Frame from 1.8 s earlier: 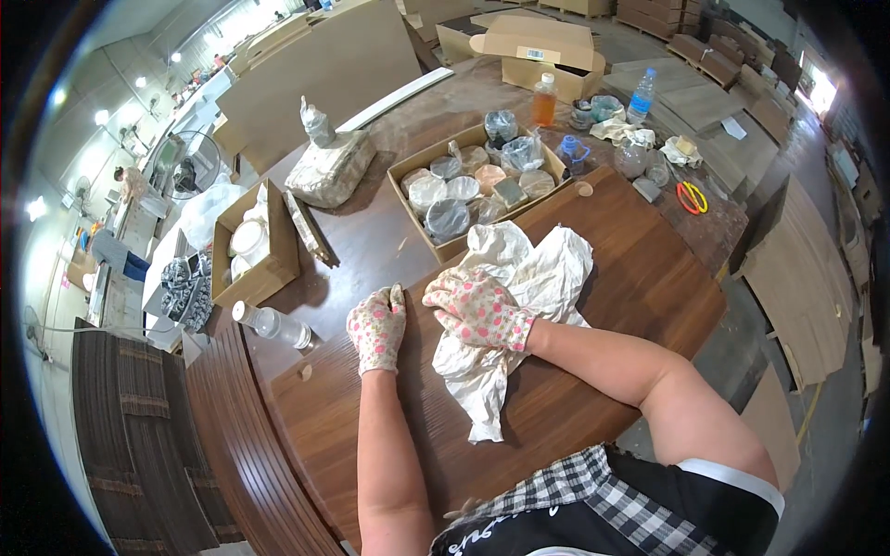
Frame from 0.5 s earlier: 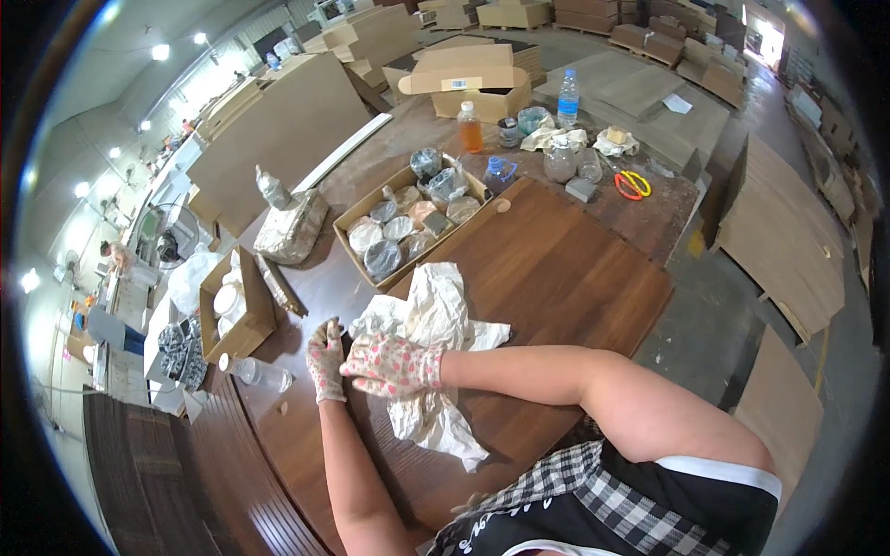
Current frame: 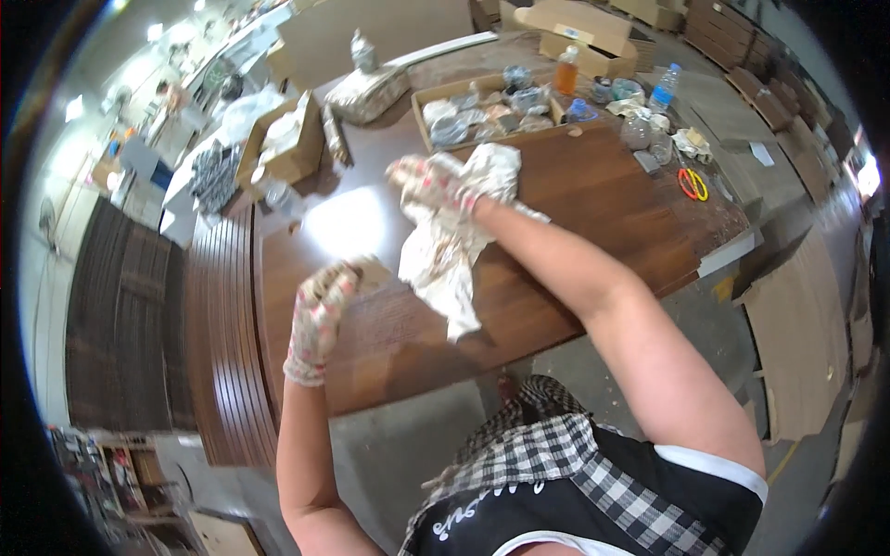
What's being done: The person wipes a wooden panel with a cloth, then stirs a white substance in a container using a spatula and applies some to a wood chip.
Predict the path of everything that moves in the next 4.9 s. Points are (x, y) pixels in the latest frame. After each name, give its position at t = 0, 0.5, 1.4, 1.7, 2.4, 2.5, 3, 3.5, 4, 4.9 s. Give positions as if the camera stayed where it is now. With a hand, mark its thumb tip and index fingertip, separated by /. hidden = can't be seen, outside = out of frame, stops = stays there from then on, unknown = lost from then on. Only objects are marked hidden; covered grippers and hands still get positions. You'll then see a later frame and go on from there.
large clear bottle with red label: hidden hidden (421, 366) (421, 366) (421, 366) (421, 366) (429, 336) (439, 428) (437, 489) (451, 494)
red bottle cap: hidden hidden (429, 372) (429, 372) (429, 372) (429, 372) (442, 344) (465, 430) (442, 450) (423, 479)
left hand: (350, 275)/(365, 269) (441, 503)/(448, 494) (455, 500)/(456, 493) (457, 493)/(456, 484) (482, 473)/(481, 466) (486, 466)/(483, 459) (476, 468)/(476, 459) (453, 469)/(444, 468) (451, 506)/(456, 492) (490, 516)/(495, 506)
right hand: (402, 191)/(389, 171) (458, 463)/(455, 455) (436, 349)/(420, 334) (415, 386)/(410, 379) (453, 387)/(459, 385) (459, 365)/(461, 359) (444, 340)/(447, 333) (483, 402)/(490, 404) (466, 433)/(477, 425) (462, 462)/(450, 463)

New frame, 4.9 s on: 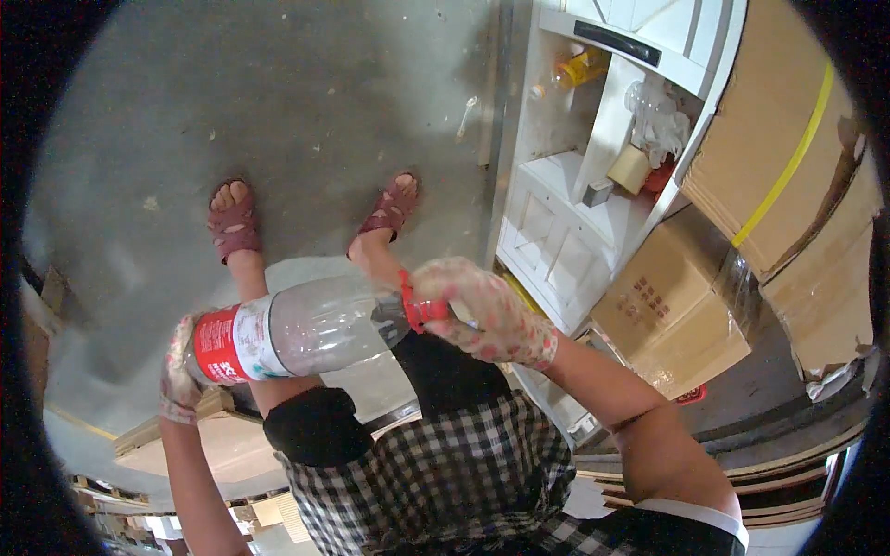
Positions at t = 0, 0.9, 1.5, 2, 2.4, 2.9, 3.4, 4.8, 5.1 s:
large clear bottle with red label: (299, 331) (315, 251) (523, 192) (564, 134) (546, 126) (546, 126) (546, 126) hidden hidden
red bottle cap: (434, 307) (434, 213) (511, 282) (538, 177) (504, 201) outside outside (796, 419) (793, 424)
left hand: (183, 322)/(207, 312) (201, 269)/(224, 257) (348, 200)/(340, 169) (346, 273)/(343, 246) (356, 341)/(352, 309) (526, 484)/(500, 458) outside (791, 426)/(796, 410) (782, 420)/(784, 404)
right hand: (433, 332)/(417, 292) (449, 228)/(430, 220) (522, 277)/(509, 273) (546, 164)/(535, 161) (527, 171)/(486, 172) (705, 434)/(535, 442) outside (810, 352)/(812, 338) (810, 296)/(810, 289)

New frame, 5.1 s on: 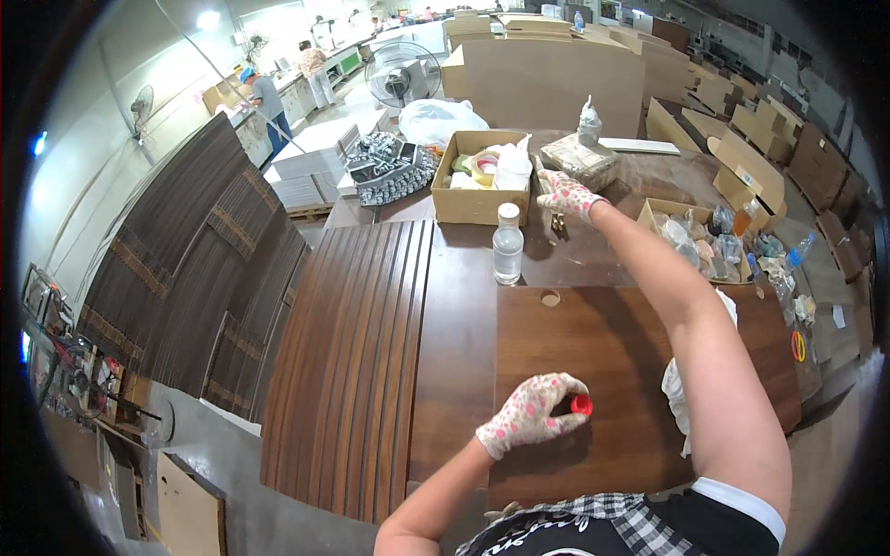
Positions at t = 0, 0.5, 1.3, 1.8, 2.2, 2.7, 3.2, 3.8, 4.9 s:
red bottle cap: (581, 404) (576, 417) (572, 410) (558, 397) (607, 452) (761, 488) (791, 436) (764, 365) (790, 353)
clear jar of white powder: hidden (513, 169) (537, 152) (693, 450) (749, 513) (797, 481) (815, 428) (814, 372) (803, 362)
round translucent jar lid: hidden hidden (554, 133) (719, 434) (759, 507) (800, 478) (819, 427) (814, 370) (816, 349)
left hand: (583, 417)/(582, 394) (576, 433)/(577, 406) (573, 425)/(574, 400) (559, 411)/(560, 391) (614, 464)/(615, 443) (757, 501)/(761, 481) (786, 446)/(788, 431) (762, 372)/(764, 360) (797, 373)/(786, 359)
right hand: (539, 204)/(538, 176) (500, 164)/(504, 156) (537, 144)/(571, 112) (689, 476)/(726, 393) (739, 530)/(772, 469) (786, 492)/(812, 456) (809, 439)/(826, 410) (810, 384)/(815, 351) (816, 365)/(812, 341)

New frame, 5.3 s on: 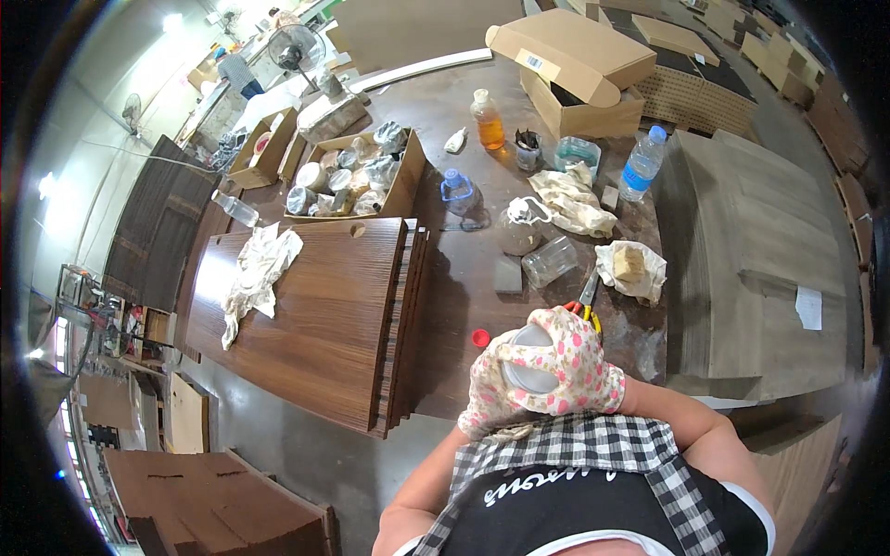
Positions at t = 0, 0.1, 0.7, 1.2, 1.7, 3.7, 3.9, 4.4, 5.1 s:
clear jar of white powder: (527, 367) (526, 366) (527, 357) (518, 374) (511, 387) (518, 310) stops
round translucent jar lid: (531, 359) (530, 359) (533, 349) (539, 359) (522, 383) (627, 351) stops
cut bottle top with white handle: (520, 227) (520, 227) (520, 227) (520, 227) (520, 227) (520, 227) (512, 230) (513, 172) (514, 186)
left hand: (542, 389)/(522, 343) (544, 392)/(523, 344) (545, 390)/(518, 326) (491, 355)/(524, 348) (529, 370)/(550, 353) (455, 339)/(452, 325) (449, 338)/(448, 325) (449, 347)/(437, 329) (481, 341)/(465, 327)
right hand: (524, 400)/(515, 356) (524, 400)/(513, 360) (524, 381)/(513, 344) (523, 392)/(513, 351) (551, 428)/(521, 413) (527, 271)/(521, 230) (516, 236)/(511, 222) (524, 165)/(522, 149) (547, 211)/(543, 202)

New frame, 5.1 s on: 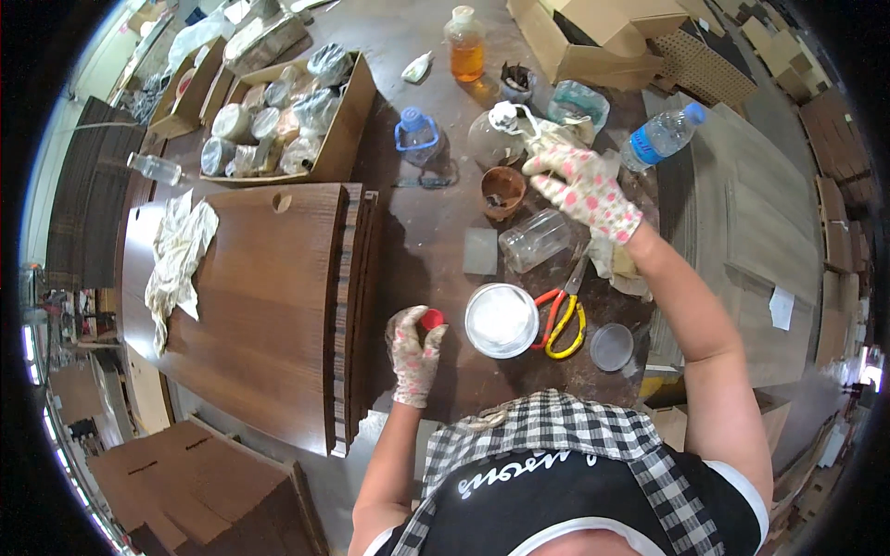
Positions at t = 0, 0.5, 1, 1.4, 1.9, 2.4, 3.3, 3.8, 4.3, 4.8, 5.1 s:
red bottle cap: (432, 320) (427, 288) (432, 291) (432, 296) (421, 306) (429, 297) (430, 341) (407, 340) (417, 323) (449, 371) (480, 390)
flat metal spatula blade: hidden hidden hidden hidden hidden hidden hidden hidden hidden (599, 224) (527, 370)
left hand: (442, 324)/(423, 309) (436, 299)/(418, 277) (438, 302)/(422, 279) (443, 305)/(424, 285) (432, 315)/(414, 293) (438, 306)/(420, 286) (437, 350)/(418, 323) (417, 347)/(396, 326) (427, 331)/(409, 309) (457, 381)/(439, 345) (491, 402)/(478, 360)
right hand: (539, 178)/(535, 165) (497, 191)/(501, 186) (527, 178)/(522, 161) (468, 193)/(468, 189) (405, 196)/(410, 195) (510, 76)/(512, 77) (615, 92)/(606, 96) (528, 62)/(519, 60) (555, 54)/(559, 49) (631, 207)/(628, 206) (582, 393)/(573, 371)

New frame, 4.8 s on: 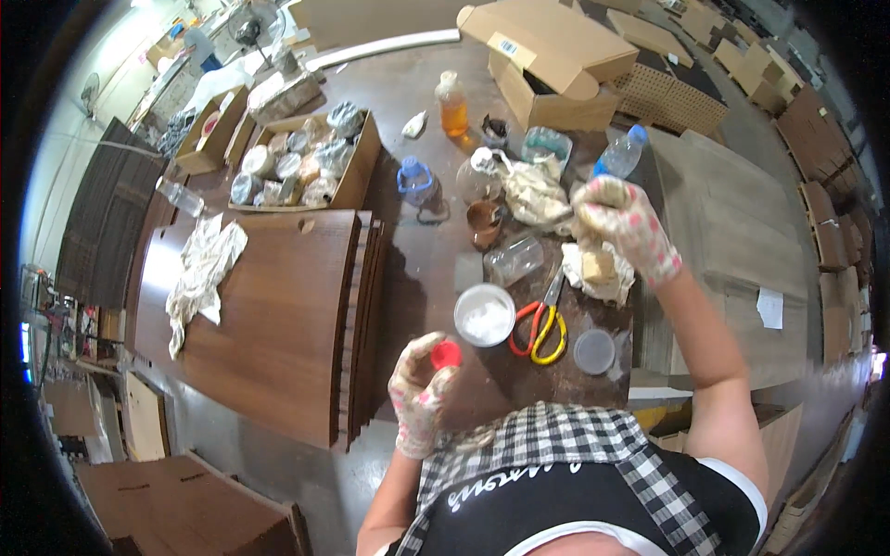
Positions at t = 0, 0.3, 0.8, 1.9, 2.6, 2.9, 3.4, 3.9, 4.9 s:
red bottle cap: (445, 356) (472, 369) (464, 354) hidden (516, 354) (499, 367) (465, 350) (481, 334) hidden
clear jar of white powder: (484, 314) (484, 314) (484, 314) (512, 323) (488, 323) stops
flat metal spatula blade: (559, 227) (511, 352) (502, 311) (548, 319) (528, 323) (519, 321) (516, 325) (517, 321) (529, 315)
left hand: (452, 365)/(437, 339) (482, 382)/(470, 347) (480, 368)/(461, 336) (557, 386)/(559, 353) (521, 368)/(516, 339) (508, 380)/(495, 351) (476, 363)/(456, 336) (466, 346)/(463, 332) (483, 328)/(460, 322)
right hand: (582, 210)/(580, 210) (561, 369)/(552, 352) (522, 309)/(521, 300) (559, 324)/(557, 318) (561, 322)/(553, 319) (548, 319)/(541, 319) (546, 320)/(538, 321) (547, 316)/(540, 316) (563, 312)/(553, 312)

